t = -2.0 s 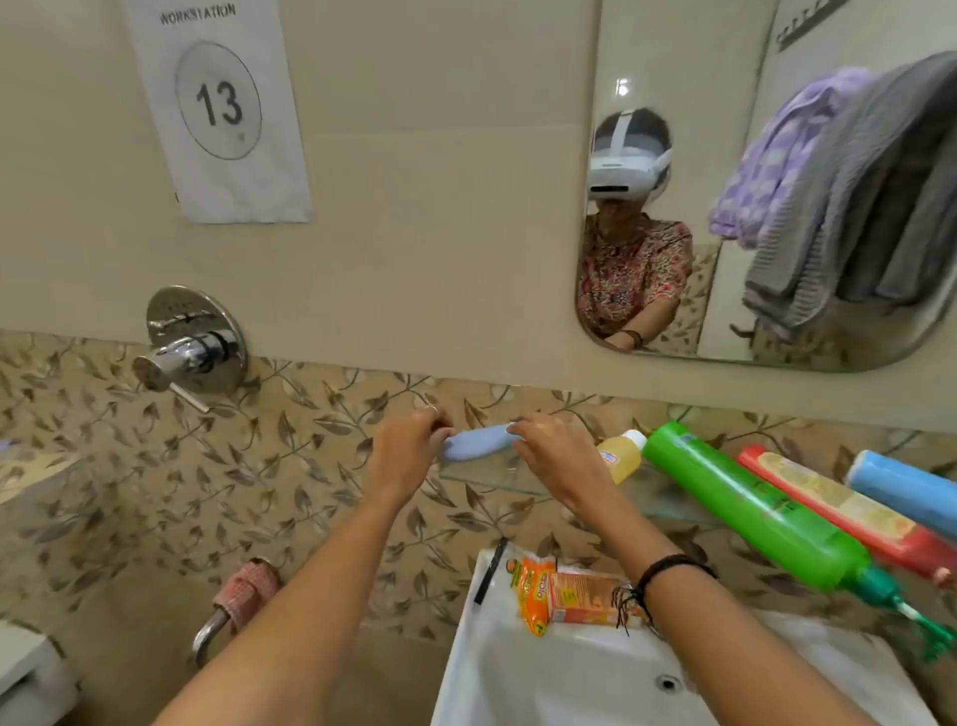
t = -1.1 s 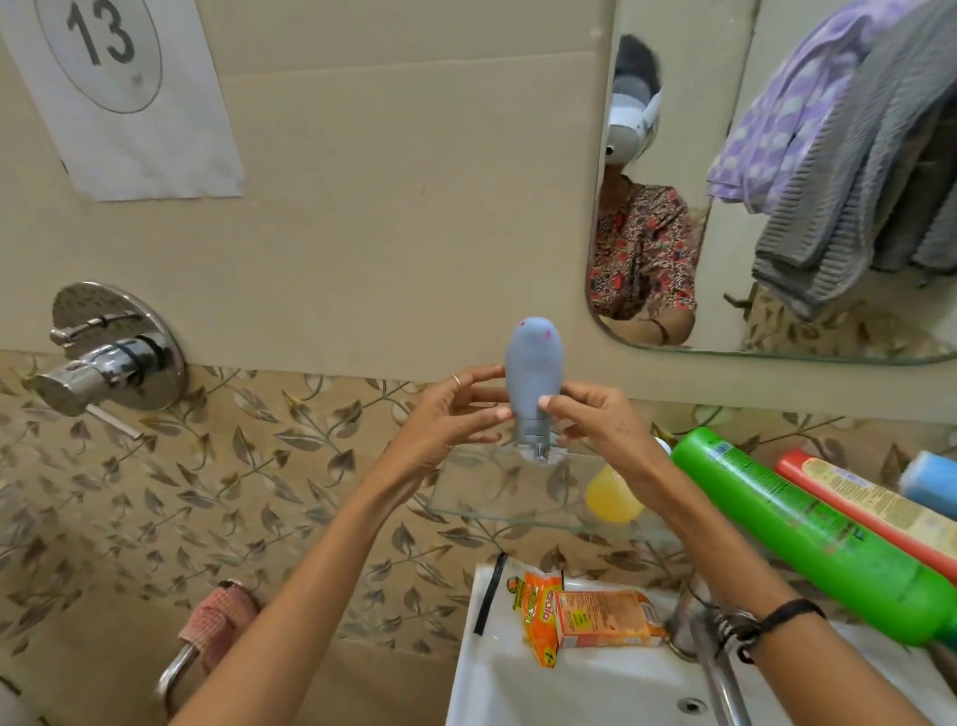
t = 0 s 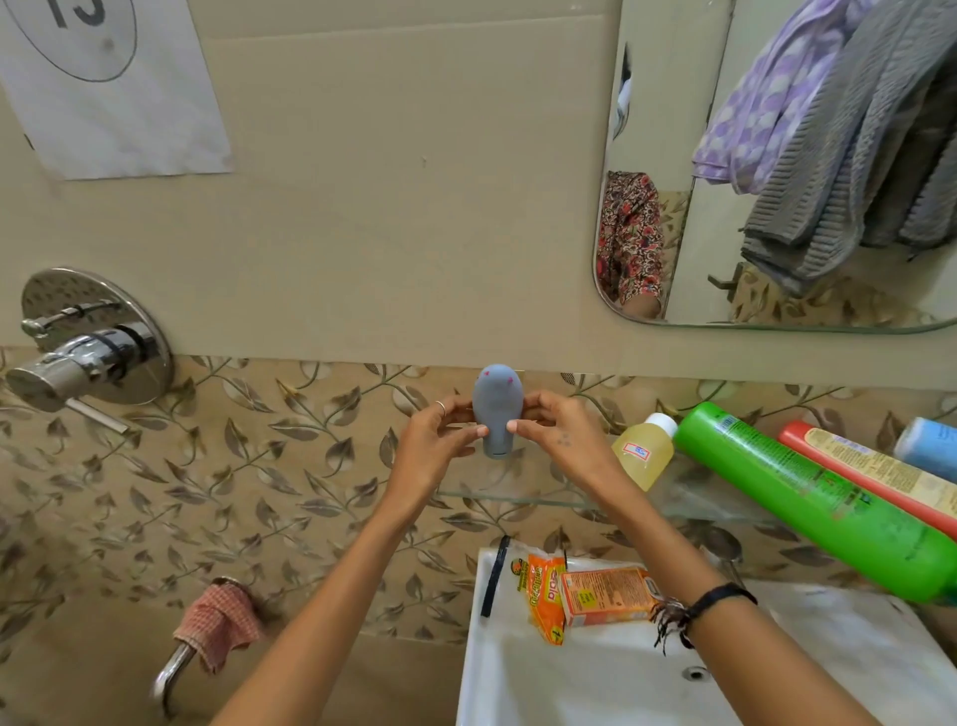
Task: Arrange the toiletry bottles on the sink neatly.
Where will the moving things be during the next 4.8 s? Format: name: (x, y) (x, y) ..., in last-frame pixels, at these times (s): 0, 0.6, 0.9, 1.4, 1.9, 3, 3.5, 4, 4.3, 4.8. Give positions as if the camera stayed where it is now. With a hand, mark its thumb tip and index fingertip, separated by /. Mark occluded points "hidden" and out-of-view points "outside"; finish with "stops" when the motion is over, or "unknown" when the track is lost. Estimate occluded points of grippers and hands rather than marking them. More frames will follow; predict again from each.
small yellow squeeze bottle: (643, 452) (643, 452) (643, 452) (638, 458) (614, 397) (594, 416) stops
green Vatika pump bottle: (822, 506) (822, 506) (822, 506) (822, 506) (822, 506) (822, 506) (839, 513) (892, 408) (850, 342) (747, 351)
left hand: (484, 425)/(485, 402) (482, 432)/(480, 403) (528, 450)/(536, 443) (603, 431)/(626, 426) (638, 410)/(626, 367) (604, 459)/(604, 426) (778, 531)/(832, 459) (847, 461)/(841, 378) (839, 376)/(846, 340) (702, 435)/(705, 378)
right hand: (508, 421)/(508, 407) (513, 431)/(514, 407) (614, 428)/(608, 406) (667, 483)/(643, 439) (637, 395)/(636, 384) (661, 454)/(665, 440) (819, 552)/(873, 543) (853, 461)/(918, 414) (806, 427)/(812, 371) (730, 426)/(724, 383)

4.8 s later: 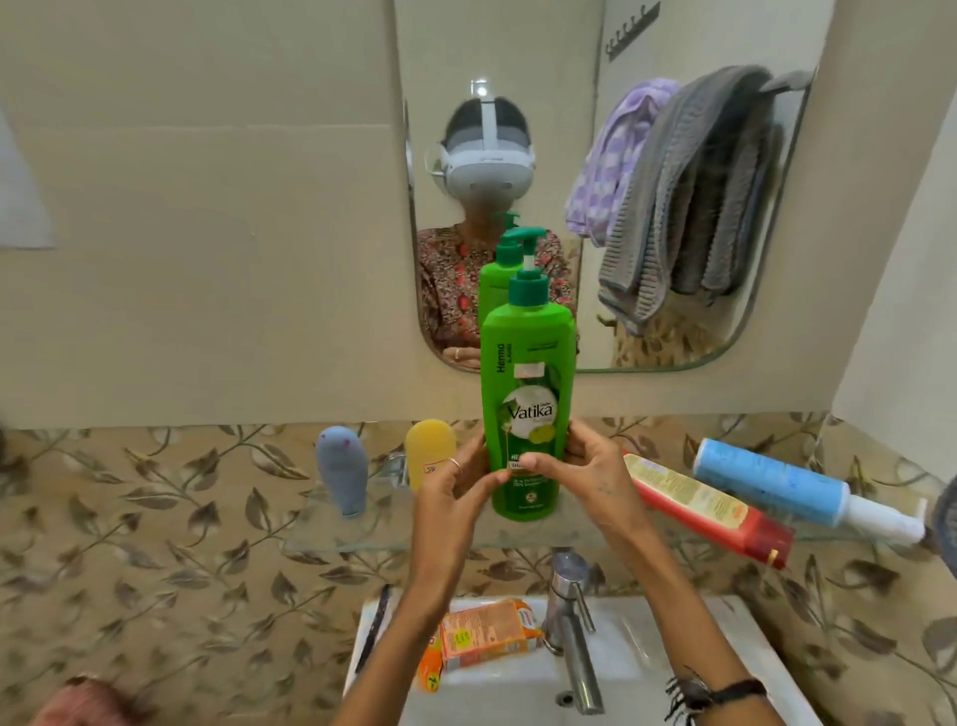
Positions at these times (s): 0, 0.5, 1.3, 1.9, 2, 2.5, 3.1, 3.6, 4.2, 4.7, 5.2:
green Vatika pump bottle: (528, 397) (518, 419) stops
red bottle: (706, 509) (706, 509) (706, 509) (693, 488) (696, 468) (632, 452) (602, 435) stops
light blue bottle with white pump: (796, 489) (796, 489) (796, 489) (796, 489) (796, 489) (796, 489) (796, 489) (796, 489) (799, 490) (788, 460) (703, 441)
left hand: (507, 471)/(499, 422) (491, 481)/(486, 427) (663, 542)/(670, 494) (697, 512)/(706, 467) (696, 484)/(692, 450) (641, 442)/(626, 405) (592, 471)/(560, 409) (620, 489)/(589, 425) (779, 456)/(770, 443) (767, 485)/(749, 451) (703, 472)/(686, 423)
right hand: (524, 461)/(526, 423) (524, 468)/(516, 428) (673, 555)/(688, 543) (735, 551)/(755, 515) (719, 524)/(743, 485) (628, 496)/(643, 454) (611, 467)/(619, 434) (637, 475)/(635, 444) (760, 509)/(775, 499) (753, 494)/(768, 469) (701, 478)/(713, 437)

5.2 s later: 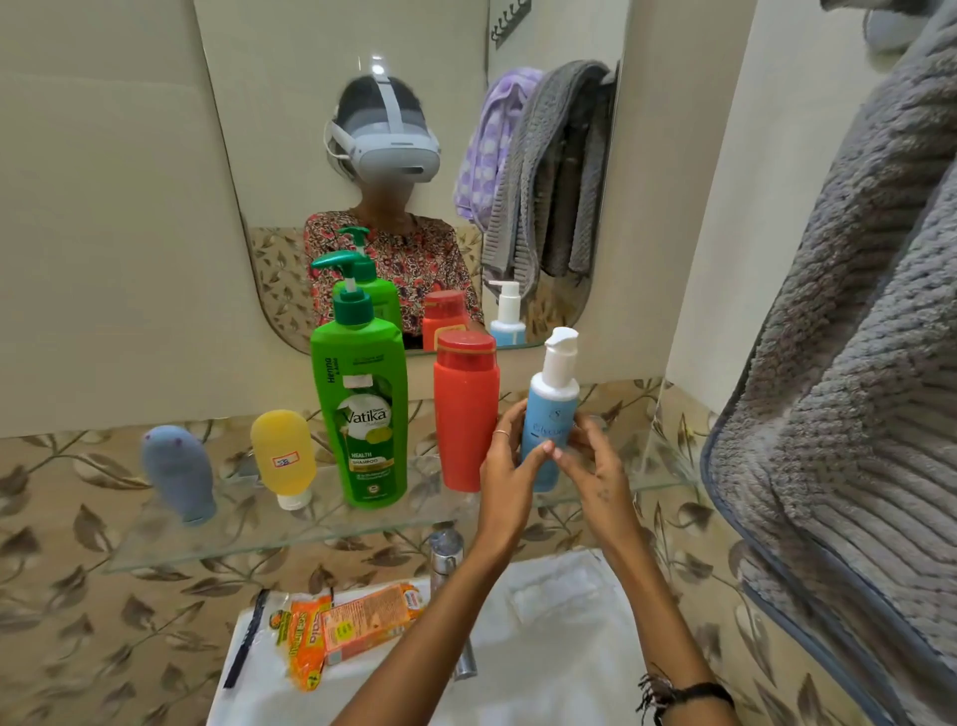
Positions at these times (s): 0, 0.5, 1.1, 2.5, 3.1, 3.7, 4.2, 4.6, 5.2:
small yellow squeeze bottle: (284, 457) (284, 457) (284, 457) (284, 457) (284, 457) (284, 457) (284, 457) (284, 457) (348, 445)
green Vatika pump bottle: (363, 403) (363, 403) (363, 403) (363, 403) (363, 403) (394, 395) (443, 384) stops
red bottle: (467, 410) (467, 410) (467, 410) (522, 397) stops
light blue bottle with white pump: (550, 412) (549, 411) (597, 401) stops
left hand: (549, 440)/(533, 396) (542, 494)/(515, 434) (582, 483)/(569, 427) (532, 458)/(492, 417) (484, 487)/(458, 455) (411, 467)/(356, 431) (459, 457)/(402, 417) (370, 488)/(294, 461) (367, 468)/(319, 435)
right hand: (549, 445)/(561, 407) (538, 473)/(577, 436) (579, 455)/(605, 435) (521, 461)/(526, 423) (499, 478)/(532, 443) (400, 475)/(416, 434) (459, 462)/(450, 436) (364, 496)/(392, 448) (358, 471)/(364, 437)

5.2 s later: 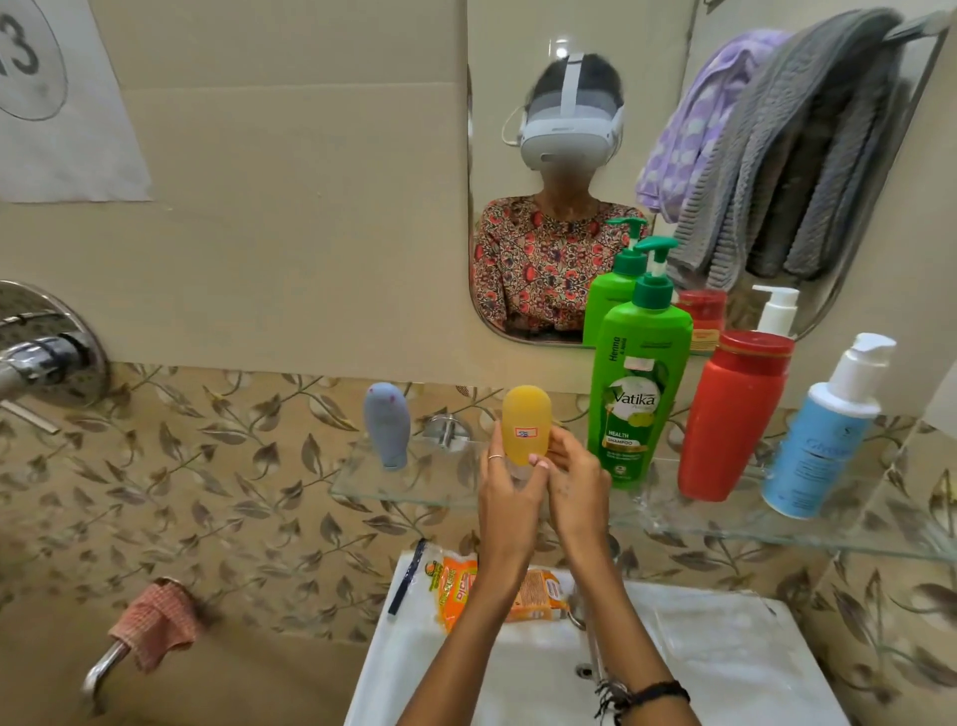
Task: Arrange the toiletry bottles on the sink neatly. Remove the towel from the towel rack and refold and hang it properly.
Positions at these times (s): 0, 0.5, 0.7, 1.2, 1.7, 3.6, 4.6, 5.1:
small lavender-blue squeeze bottle: (387, 424) (387, 424) (387, 424) (453, 419) (467, 416) hidden hidden hidden
small yellow squeeze bottle: (526, 428) (546, 433) stops
left hand: (544, 454)/(500, 414) (480, 475)/(444, 432) (402, 457)/(355, 424) (439, 445)/(437, 417) (456, 443)/(447, 413) unknown
right hand: (531, 455)/(539, 423) (517, 472)/(540, 452) (431, 456)/(445, 430) (452, 448)/(462, 421) (474, 451)/(487, 423) unknown

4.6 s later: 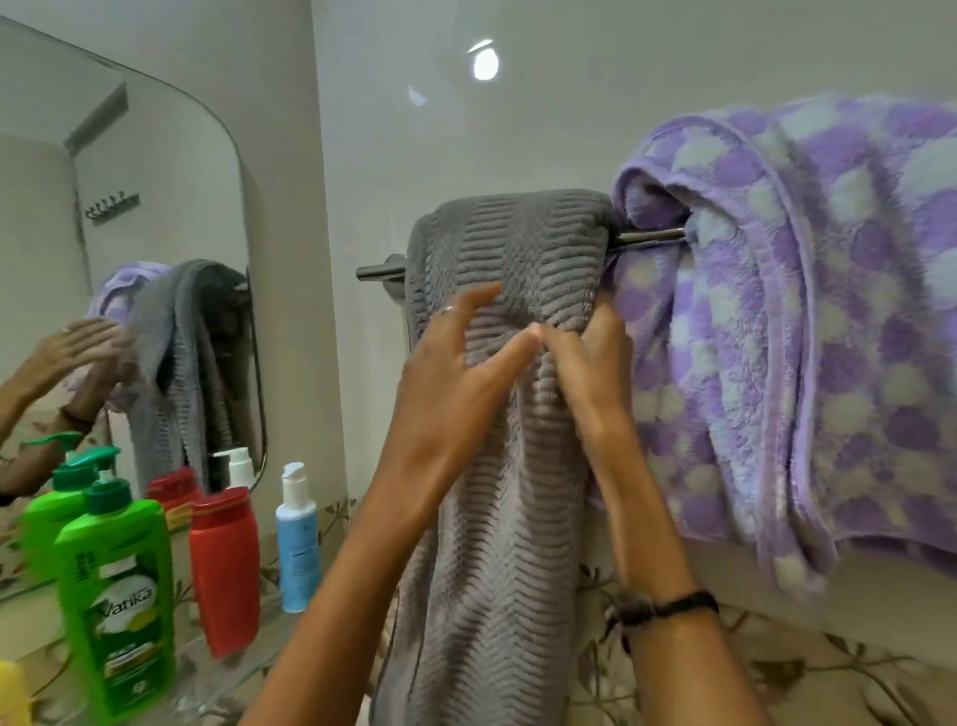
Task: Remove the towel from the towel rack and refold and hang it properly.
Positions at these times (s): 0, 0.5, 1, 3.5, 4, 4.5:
grey ribbed towel: (501, 442) (541, 519) (515, 611) outside outside outside
left hand: (544, 327)/(517, 271) (504, 434)/(481, 435) (468, 553)/(466, 569) unknown
right hand: (534, 312)/(557, 286) (581, 488)/(573, 444) (522, 579)/(562, 496) (576, 691)/(618, 649) unknown

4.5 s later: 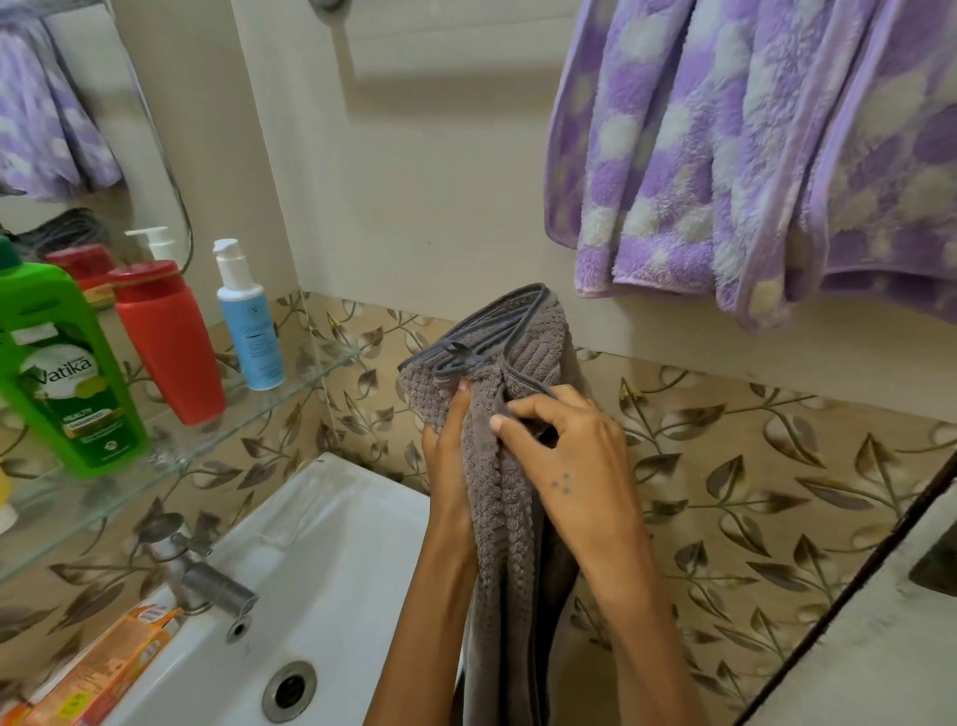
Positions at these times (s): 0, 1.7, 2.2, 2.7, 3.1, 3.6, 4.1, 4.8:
grey ribbed towel: (505, 472) (504, 477) (535, 540) (587, 578) (590, 588) (567, 578) (585, 464) (412, 57)
right hand: (491, 410)/(495, 400) (479, 407)/(511, 411) (587, 409)/(592, 412) (649, 418)/(642, 407) (666, 434)/(657, 423) (630, 431)/(628, 413) (802, 369)/(783, 304) outside

